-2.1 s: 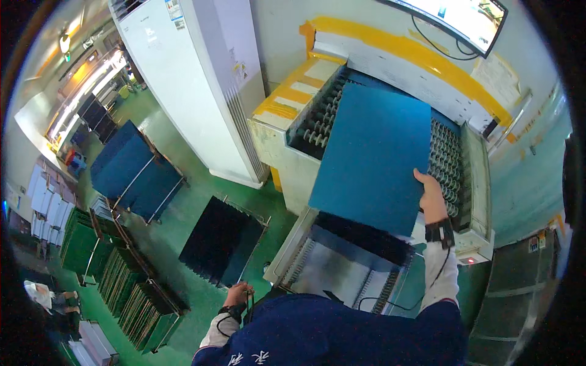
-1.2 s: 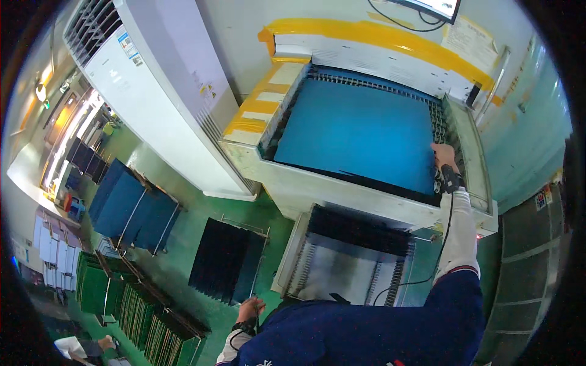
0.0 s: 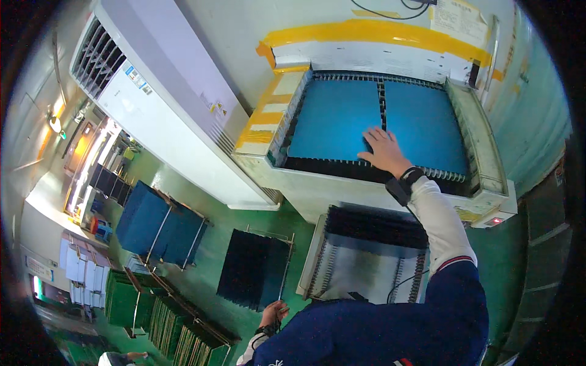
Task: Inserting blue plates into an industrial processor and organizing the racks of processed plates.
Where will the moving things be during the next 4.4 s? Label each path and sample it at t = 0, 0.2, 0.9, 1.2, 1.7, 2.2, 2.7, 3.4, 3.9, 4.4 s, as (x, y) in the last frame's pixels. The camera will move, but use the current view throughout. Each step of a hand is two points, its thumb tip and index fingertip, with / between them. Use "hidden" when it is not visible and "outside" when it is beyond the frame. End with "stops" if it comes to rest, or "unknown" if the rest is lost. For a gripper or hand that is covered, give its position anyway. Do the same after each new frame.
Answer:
blue plate: (422, 126) (422, 126) (422, 121) (420, 117) (419, 114) (408, 112) stops
blue plate: (337, 119) (338, 116) (339, 106) stops
left hand: (277, 305)/(280, 302) (278, 306)/(281, 304) (280, 308)/(282, 306) (280, 307)/(282, 305) (280, 310)/(283, 311) (283, 312)/(285, 310) (285, 309)/(287, 307) (288, 314)/(288, 312) (287, 314)/(289, 312) (287, 302)/(289, 300)
right hand: (363, 154)/(368, 133) (359, 148)/(367, 129) (385, 142)/(396, 125) (401, 140)/(412, 127) (401, 134)/(413, 121) (375, 192)/(374, 175) (377, 262)/(378, 241) (380, 250)/(382, 244) (392, 251)/(395, 248) (394, 241)/(399, 237)

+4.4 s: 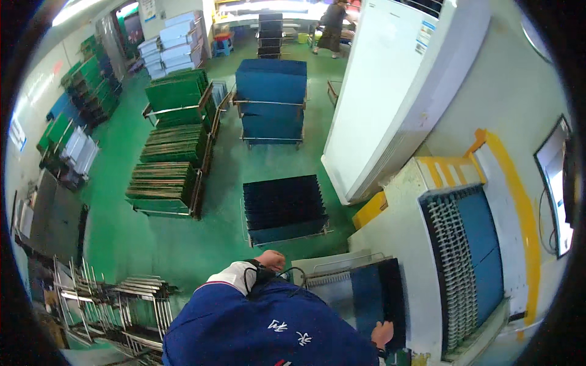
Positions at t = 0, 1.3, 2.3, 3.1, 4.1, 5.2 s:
blue plate: hidden (395, 294) (405, 262) (432, 297) (462, 323) (472, 316)
blue plate: hidden hidden hidden (418, 240) (454, 256) (464, 254)
left hand: (283, 258)/(283, 258) (314, 247)/(315, 250) (359, 250)/(359, 256) (374, 250)/(379, 253) (401, 236)/(403, 236) (409, 228)/(411, 229)
right hand: (379, 324)/(383, 326) (435, 336)/(445, 333) (424, 299)/(417, 294) (392, 358)/(391, 355) (420, 365)/(420, 361) (429, 355)/(427, 353)

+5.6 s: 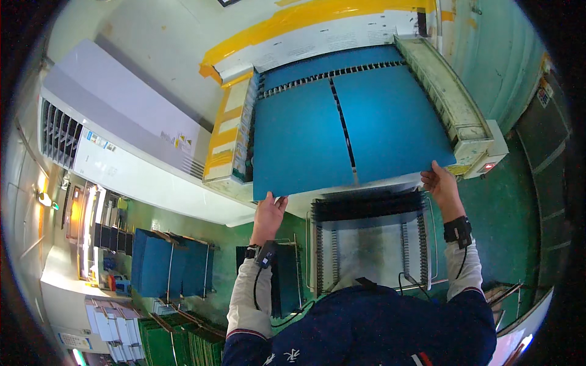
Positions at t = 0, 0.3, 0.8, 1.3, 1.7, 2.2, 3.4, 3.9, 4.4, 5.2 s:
blue plate: (392, 122) (392, 120) (392, 117) (379, 124) (379, 124) (379, 124) (379, 124) (379, 124) (379, 124) hidden
blue plate: (300, 137) (301, 136) (299, 133) (289, 132) stops
left hand: (269, 193)/(272, 189) (269, 188)/(274, 186) (266, 191)/(275, 189) (287, 258)/(291, 258) (304, 293)/(307, 291) (314, 291)/(314, 289) (333, 290)/(320, 281) (333, 286)/(324, 280) (330, 284)/(326, 285) (324, 285)/(322, 283)
right hand: (436, 161)/(432, 168) (435, 158)/(431, 167) (432, 152)/(427, 162) (405, 193)/(405, 194) (383, 227)/(380, 212) (384, 227)/(380, 217) (384, 212)/(385, 206) stops

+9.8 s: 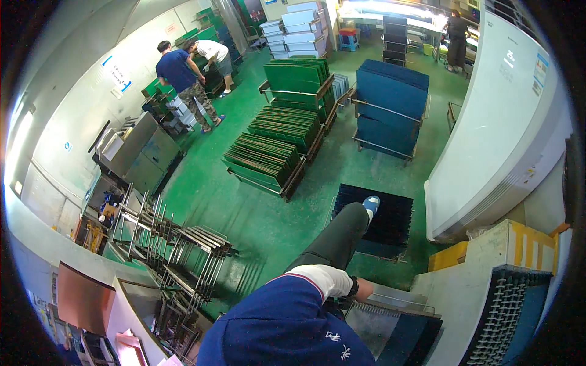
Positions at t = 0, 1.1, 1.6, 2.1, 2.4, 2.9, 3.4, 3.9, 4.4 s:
left hand: (360, 298)/(360, 295) (359, 299)/(359, 295) (360, 298)/(360, 294) (361, 298)/(361, 295) (363, 299)/(362, 295) (366, 298)/(368, 292) (384, 340)/(388, 329) (426, 325)/(422, 326) (467, 293)/(463, 296)

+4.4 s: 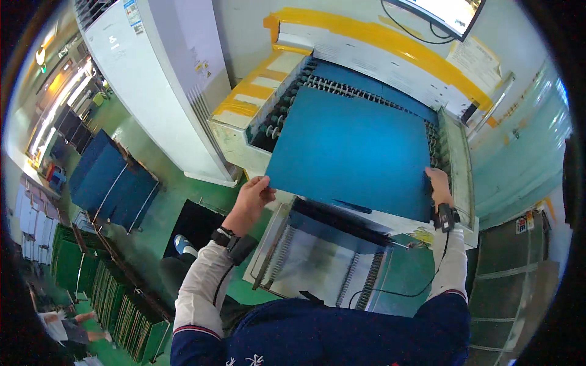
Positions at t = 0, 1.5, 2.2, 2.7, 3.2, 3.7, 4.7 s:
blue plate: (377, 157) hidden (405, 156) (373, 176) stops
blue plate: (304, 142) (337, 116) (321, 120) stops
left hand: (266, 178)/(269, 182) (329, 161)/(325, 141) (295, 177)/(293, 163) (258, 275)/(252, 267) (259, 279)/(254, 269) (260, 276)/(259, 269) (265, 278)/(261, 270)

